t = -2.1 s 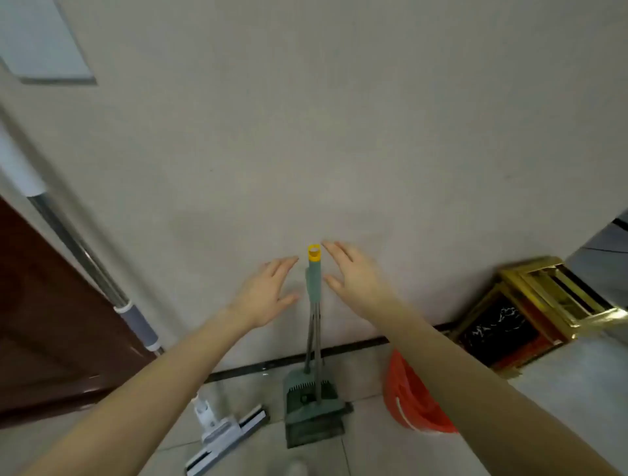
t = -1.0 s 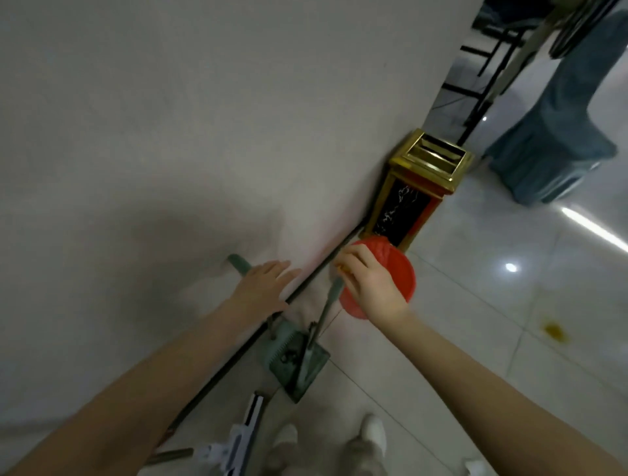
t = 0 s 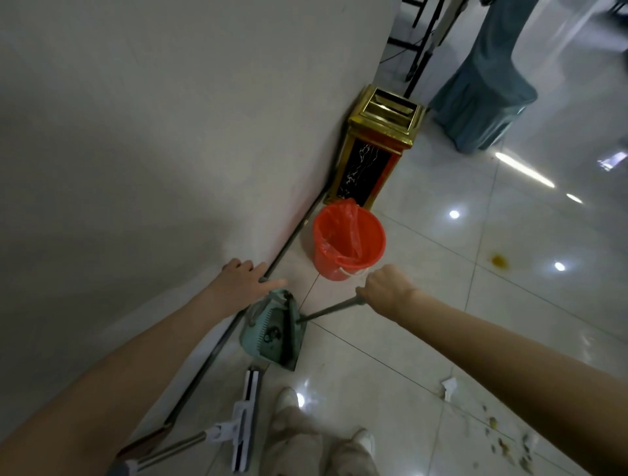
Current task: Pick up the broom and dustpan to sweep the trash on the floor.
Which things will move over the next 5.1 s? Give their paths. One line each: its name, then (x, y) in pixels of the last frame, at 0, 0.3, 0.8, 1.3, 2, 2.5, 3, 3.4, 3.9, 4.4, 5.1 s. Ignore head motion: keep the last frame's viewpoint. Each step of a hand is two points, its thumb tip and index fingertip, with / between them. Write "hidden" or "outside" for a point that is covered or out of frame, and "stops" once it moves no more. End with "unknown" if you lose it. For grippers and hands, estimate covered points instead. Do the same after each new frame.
green broom: (314, 315) (337, 321) (416, 326) (542, 365) (545, 375) (505, 367) (558, 367) outside outside (568, 390) (572, 348)
green long-handled dustpan: (267, 328) (271, 331) (322, 328) (394, 337) (429, 341) (431, 333) (442, 334) (473, 339) (499, 342) (484, 335) (457, 322)
left hand: (249, 280)/(288, 271) (277, 289)/(308, 282) (378, 290)/(395, 278) (514, 315)/(536, 307) (547, 306)/(552, 297) (511, 293)/(530, 288) (524, 289)/(545, 282) (577, 303)/(599, 298) outside (619, 299)/(602, 293) (563, 276)/(570, 270)
right hand: (371, 293)/(368, 289) (420, 310)/(406, 299) (557, 378)/(539, 353) outside (589, 440)/(582, 441) (524, 420)/(519, 417) (594, 416)/(584, 422) outside outside (621, 452)/(609, 448) (603, 387)/(592, 388)

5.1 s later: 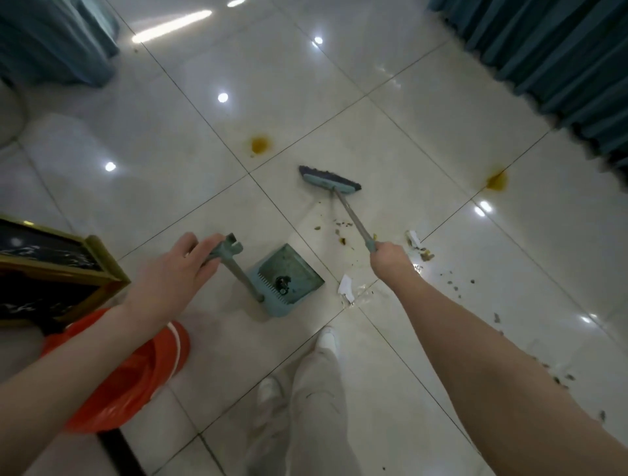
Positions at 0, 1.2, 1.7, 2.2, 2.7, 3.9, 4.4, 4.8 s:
green broom: (344, 203) (420, 277) (420, 318) (449, 361) (481, 325) (614, 373) (599, 346) (518, 362)
green long-handled dustpan: (276, 283) (302, 359) (330, 357) (321, 378) (349, 389) (477, 367) (548, 290) (485, 273)
left hand: (213, 262)/(213, 241) (250, 337)/(250, 311) (274, 333)/(274, 307) (258, 355)/(275, 334) (280, 352)/(287, 326) (425, 275)/(453, 256) (515, 211)/(537, 194) (486, 189)/(506, 179)
right hand: (378, 252)/(377, 255) (464, 359)/(461, 363) (459, 419)/(447, 397) (494, 475)/(486, 463) (488, 386)/(485, 387) outside/(608, 460) (594, 420)/(578, 419) (498, 449)/(489, 440)

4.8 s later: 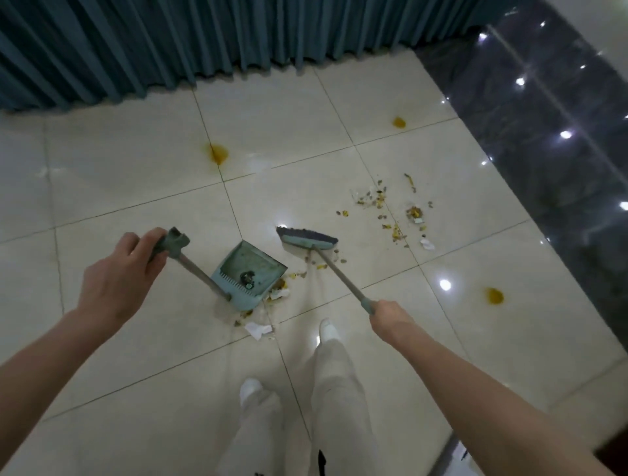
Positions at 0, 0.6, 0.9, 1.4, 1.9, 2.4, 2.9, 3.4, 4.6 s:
green broom: (329, 262) (334, 273) (376, 203) (400, 171) (365, 228) (345, 265) (327, 273) (334, 279) (436, 141)
green long-handled dustpan: (240, 280) (231, 297) (267, 253) (307, 194) (283, 213) (246, 248) (231, 249) (238, 244) (383, 135)
left hand: (162, 256)/(160, 235) (141, 256)/(140, 236) (171, 226)/(175, 199) (229, 165)/(232, 145) (225, 177)/(230, 161) (188, 181)/(194, 167) (177, 192)/(182, 179) (187, 169)/(192, 154) (342, 102)/(344, 88)
right hand: (376, 312)/(373, 309) (387, 344)/(385, 334) (409, 254)/(407, 251) (415, 212)/(415, 215) (389, 286)/(382, 278) (374, 333)/(372, 326) (335, 333)/(334, 328) (376, 345)/(372, 344) (452, 190)/(446, 189)

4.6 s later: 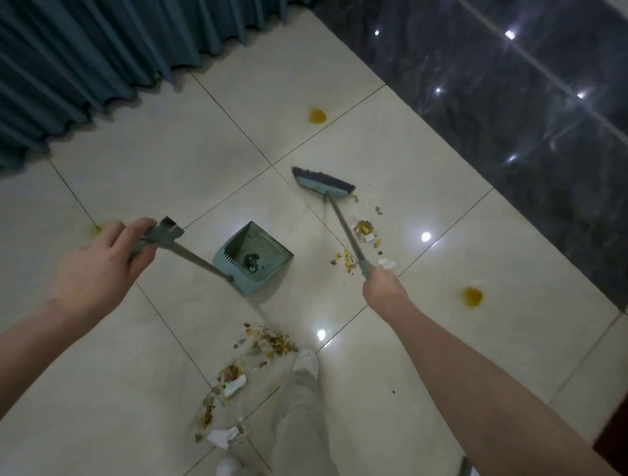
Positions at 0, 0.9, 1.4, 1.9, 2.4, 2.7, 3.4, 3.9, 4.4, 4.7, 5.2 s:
green broom: (337, 209) (381, 201) (380, 216) (396, 257) (404, 177) (394, 195) (355, 362) (399, 369) (459, 278) (442, 313) outside
green long-handled dustpan: (244, 260) (260, 298) (267, 281) (260, 320) (285, 286) (296, 277) (260, 397) (242, 459) (304, 347) (301, 361) outside
left hand: (151, 250)/(147, 225) (159, 264)/(163, 237) (183, 263)/(183, 236) (159, 286)/(162, 258) (199, 270)/(192, 246) (206, 265)/(206, 240) (158, 360)/(160, 328) (123, 421)/(131, 382) (196, 352)/(199, 316) (197, 353)/(197, 320) outside
right hand: (375, 282)/(369, 273) (424, 261)/(421, 249) (414, 282)/(409, 274) (463, 331)/(460, 324) (427, 218)/(430, 221) (419, 247)/(417, 245) (406, 460)/(399, 436) (472, 461)/(466, 455) (488, 328)/(486, 331) (471, 385)/(470, 378) outside

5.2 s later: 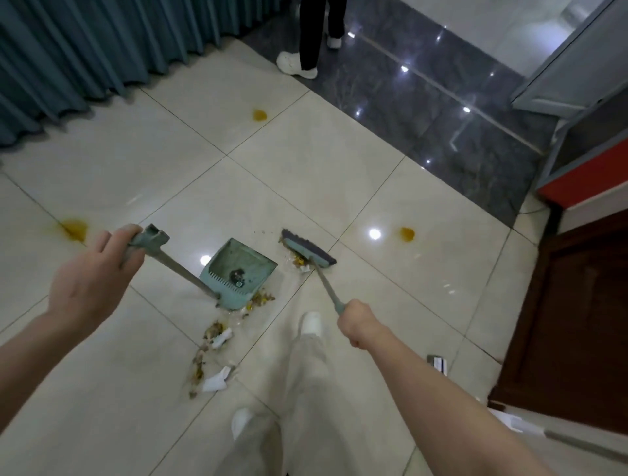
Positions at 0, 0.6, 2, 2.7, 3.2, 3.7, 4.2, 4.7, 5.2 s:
green broom: (319, 271) (285, 295) (249, 355) (303, 346) (291, 408) outside (269, 411) outside outside
green long-handled dustpan: (230, 276) (168, 353) (149, 432) outside outside outside outside outside outside
left hand: (135, 252)/(131, 233) (55, 341)/(50, 318) (22, 451)/(8, 427) outside outside outside outside outside outside
right hand: (346, 320)/(344, 320) (338, 323)/(339, 334) (303, 398)/(301, 396) (354, 374)/(355, 382) (336, 471)/(334, 467) outside (305, 445)/(307, 458) outside outside

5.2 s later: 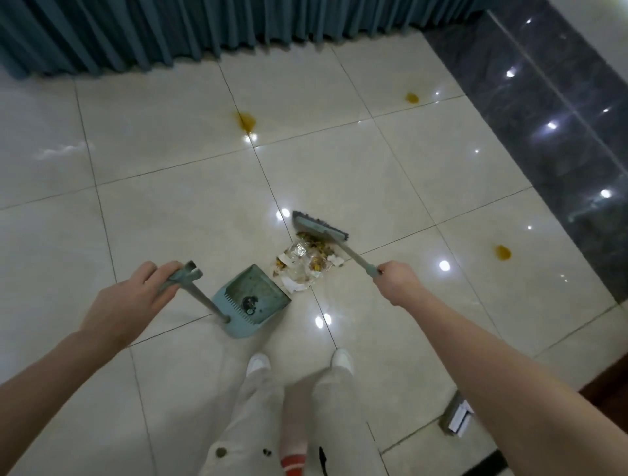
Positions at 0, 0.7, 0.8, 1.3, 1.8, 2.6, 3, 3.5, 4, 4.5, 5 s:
green broom: (339, 242) (376, 243) (383, 244) (334, 254) (326, 265) (386, 249) (359, 250) (404, 210) (434, 212) (438, 200) (441, 204)
green long-handled dustpan: (242, 302) (295, 309) (305, 317) (333, 363) (353, 359) (438, 333) (436, 296) (460, 270) (506, 278) (499, 264) (492, 254)
left hand: (174, 287)/(175, 269) (225, 335)/(213, 313) (234, 340)/(220, 319) (248, 417)/(234, 396) (323, 433)/(301, 421) (411, 388)/(391, 386) (433, 357)/(411, 359) (472, 322)/(455, 323) (506, 312)/(492, 314) (498, 287)/(493, 284) (493, 282)/(488, 276)
right hand: (381, 275)/(381, 281) (444, 259)/(433, 258) (450, 255)/(438, 256) (398, 255)/(389, 255) (386, 241)/(378, 246) (441, 212)/(426, 215) (401, 207)/(393, 213) (437, 149)/(422, 162) (473, 167)/(466, 170) (471, 180)/(472, 182) (477, 193)/(476, 196)

